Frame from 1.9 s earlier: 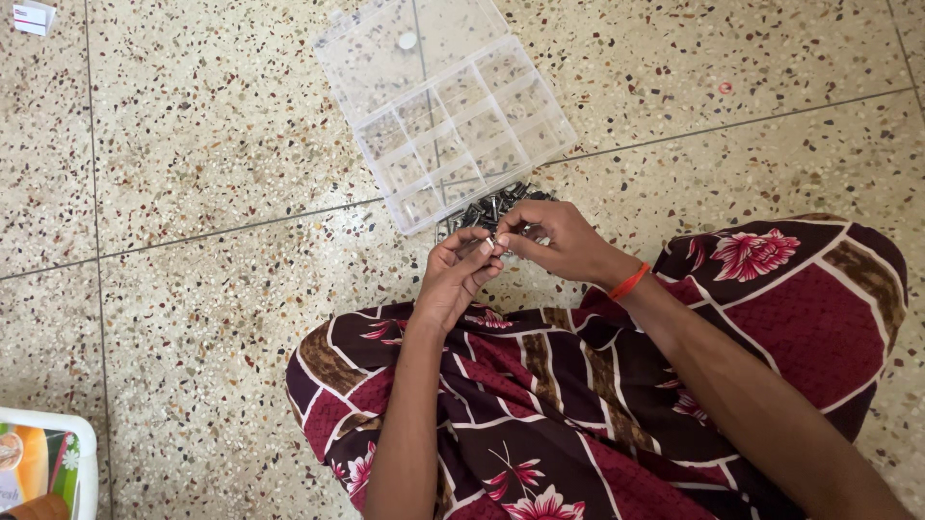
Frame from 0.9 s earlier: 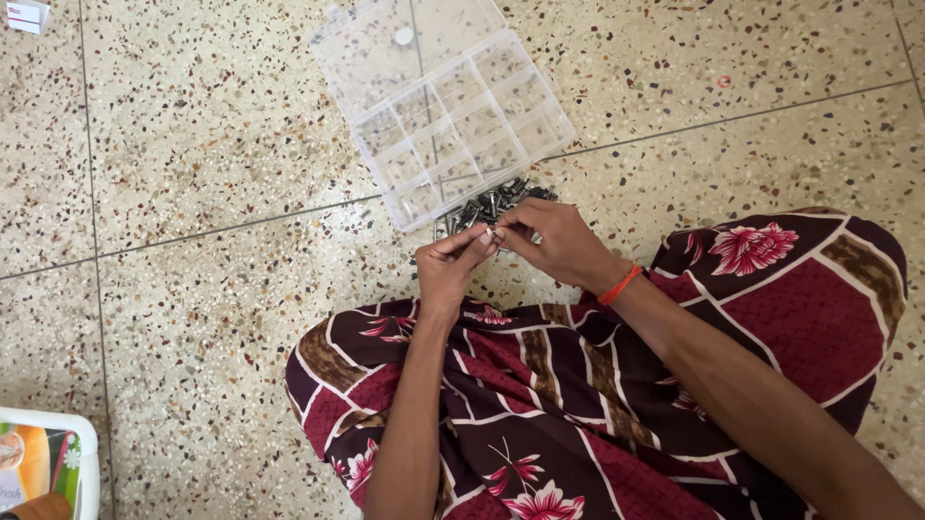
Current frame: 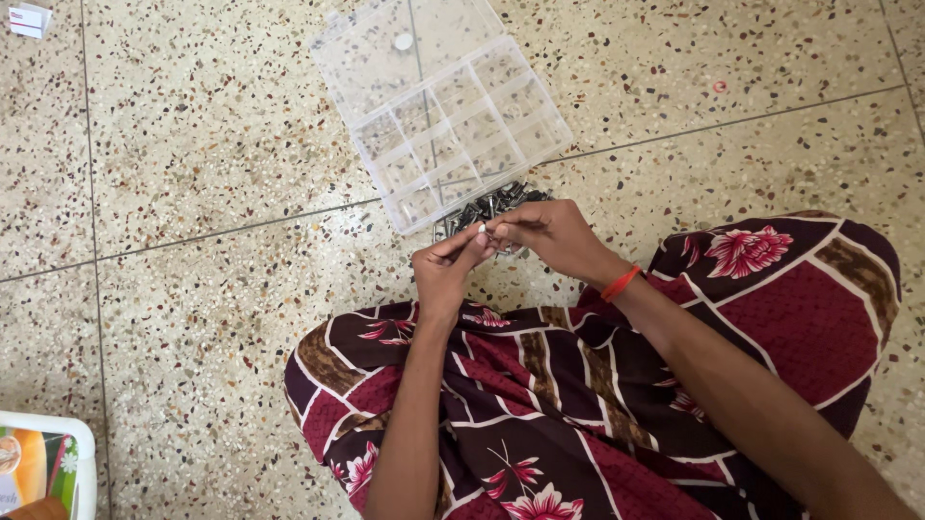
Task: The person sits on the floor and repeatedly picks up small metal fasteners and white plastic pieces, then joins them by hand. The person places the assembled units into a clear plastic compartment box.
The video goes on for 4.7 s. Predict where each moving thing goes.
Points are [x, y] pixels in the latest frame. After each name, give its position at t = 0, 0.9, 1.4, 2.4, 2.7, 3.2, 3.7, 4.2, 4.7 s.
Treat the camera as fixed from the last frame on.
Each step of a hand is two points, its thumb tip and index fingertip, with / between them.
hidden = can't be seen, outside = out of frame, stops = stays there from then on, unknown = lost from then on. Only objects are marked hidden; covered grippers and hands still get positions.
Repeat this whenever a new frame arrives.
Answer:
right hand: [502, 230]/[490, 226] [503, 242]/[496, 222] [502, 248]/[496, 227] [500, 244]/[493, 229] [501, 241]/[496, 226] [505, 250]/[492, 240] [502, 243]/[490, 232] [504, 233]/[503, 229] [503, 234]/[504, 227]

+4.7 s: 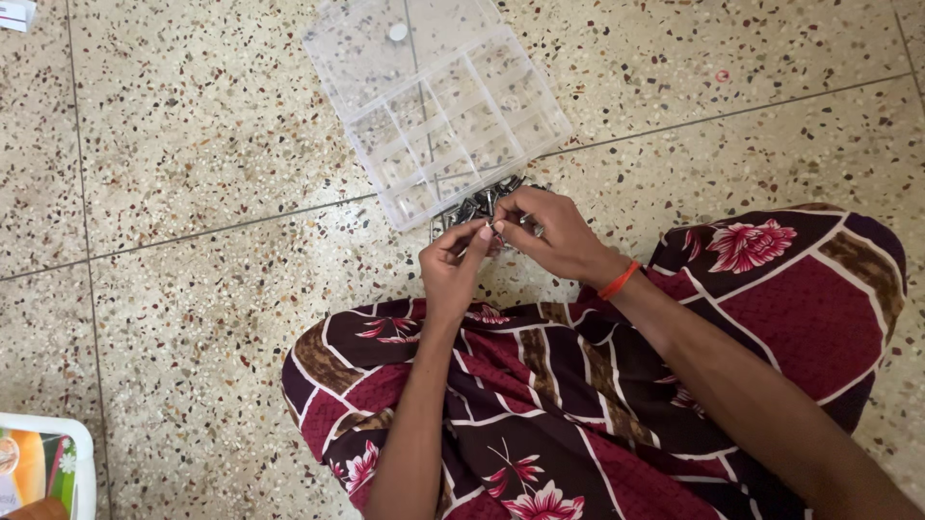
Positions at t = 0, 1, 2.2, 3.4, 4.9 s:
left hand: [486, 231]/[488, 221] [402, 197]/[402, 183] [408, 188]/[406, 184] [496, 260]/[489, 237] [494, 237]/[496, 226]
right hand: [500, 227]/[501, 219] [502, 243]/[508, 233] [508, 243]/[513, 237] [527, 251]/[531, 216] [504, 237]/[505, 229]

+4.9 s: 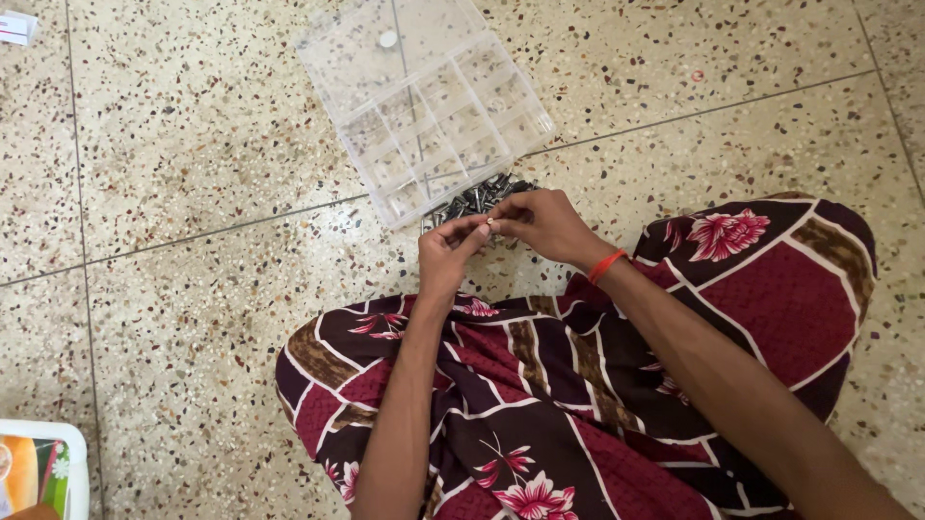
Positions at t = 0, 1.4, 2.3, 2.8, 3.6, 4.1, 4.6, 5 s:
small pink ring washer: [490, 221] [491, 237] [510, 269] stops
left hand: [484, 230]/[486, 219] [490, 239]/[496, 226] [493, 252]/[482, 238] [495, 240]/[487, 236] [493, 236]/[496, 215] [475, 245]/[463, 228] [458, 258]/[442, 226] [467, 252]/[454, 220]
right hand: [494, 228]/[495, 221] [521, 209]/[522, 196] [543, 219]/[548, 201] [536, 206]/[540, 199] [543, 234]/[552, 209] [529, 215]/[528, 207] [520, 237]/[509, 227] [531, 218]/[526, 215]

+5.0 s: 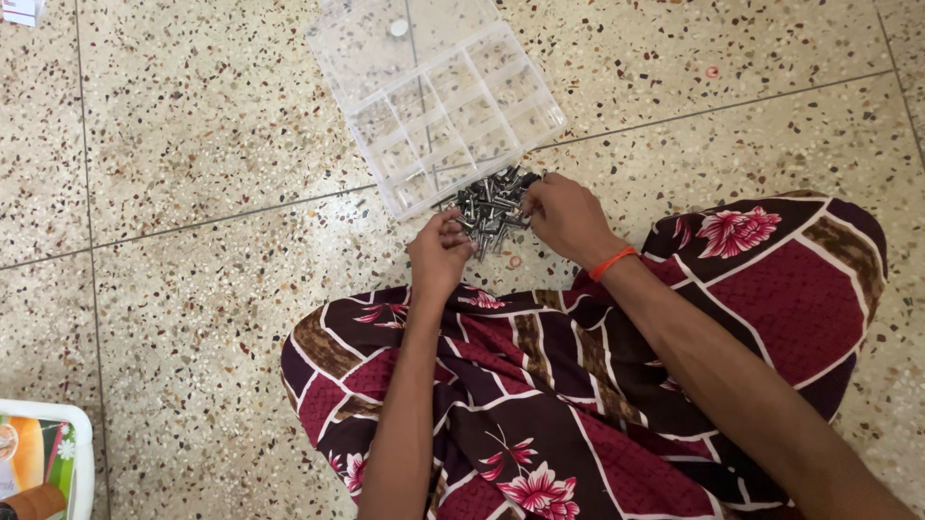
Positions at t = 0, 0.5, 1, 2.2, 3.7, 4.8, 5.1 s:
left hand: [472, 245]/[460, 213] [480, 264]/[466, 253] [486, 266]/[454, 256] [485, 257]/[460, 266] [486, 240]/[483, 231] [475, 234]/[479, 228] [483, 241]/[491, 236]
right hand: [537, 212]/[532, 209] [535, 226]/[528, 222] [512, 258]/[498, 247] [507, 240]/[500, 235] [502, 235]/[504, 229] [492, 235]/[493, 227] [501, 248]/[492, 235]

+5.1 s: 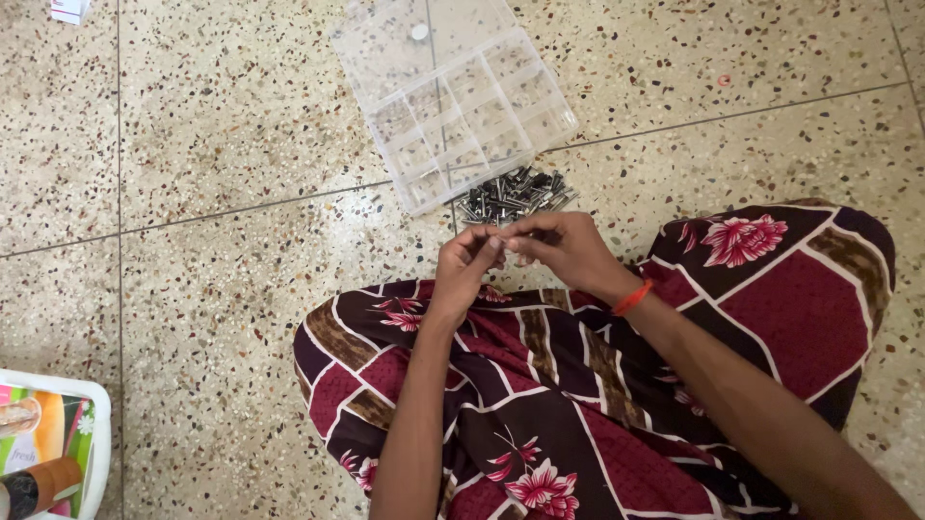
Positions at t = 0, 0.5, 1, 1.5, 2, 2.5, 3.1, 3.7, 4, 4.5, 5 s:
left hand: [496, 238]/[503, 233] [495, 234]/[503, 230] [498, 234]/[501, 222] [500, 237]/[497, 222] [502, 241]/[498, 226] [496, 239]/[490, 217] [496, 242]/[490, 225] [494, 241]/[494, 229] [495, 244]/[493, 232] [502, 249]/[498, 240] [496, 237]/[494, 220]
right hand: [513, 246]/[505, 233] [513, 239]/[500, 227] [509, 234]/[507, 220] [509, 233]/[510, 219] [511, 229]/[515, 225] [511, 229]/[516, 230] [510, 239]/[501, 222] [513, 232]/[507, 223] [511, 231]/[509, 225] [528, 221]/[529, 225] [517, 215]/[525, 219]

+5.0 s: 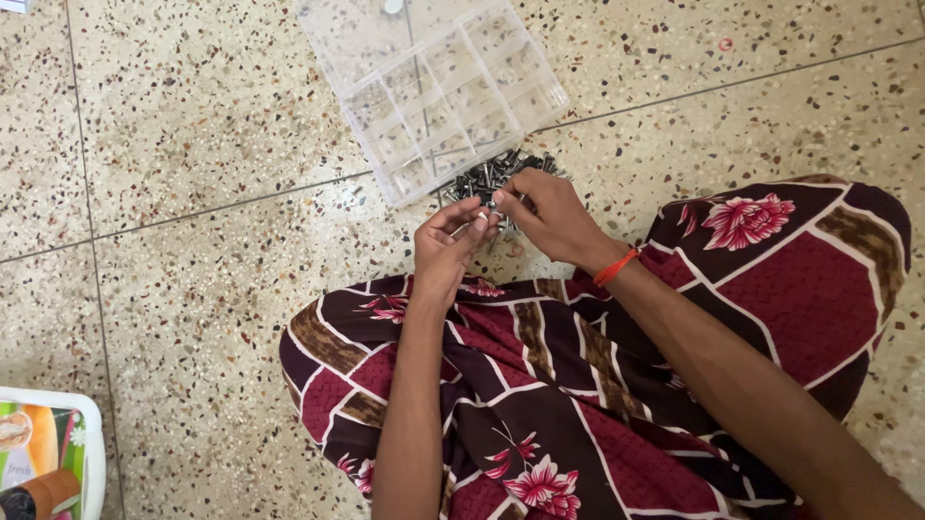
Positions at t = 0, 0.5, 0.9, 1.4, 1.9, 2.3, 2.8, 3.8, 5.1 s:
left hand: [481, 221]/[479, 202] [477, 219]/[480, 206] [478, 220]/[480, 209] [479, 222]/[474, 211] [480, 230]/[471, 215] [480, 231]/[467, 223] [474, 222]/[465, 212] stops
right hand: [500, 198]/[510, 201] [497, 209]/[489, 200] [499, 213]/[491, 204] [502, 214]/[489, 206] [504, 219]/[488, 212] [502, 223]/[487, 215] [499, 222]/[491, 212] stops

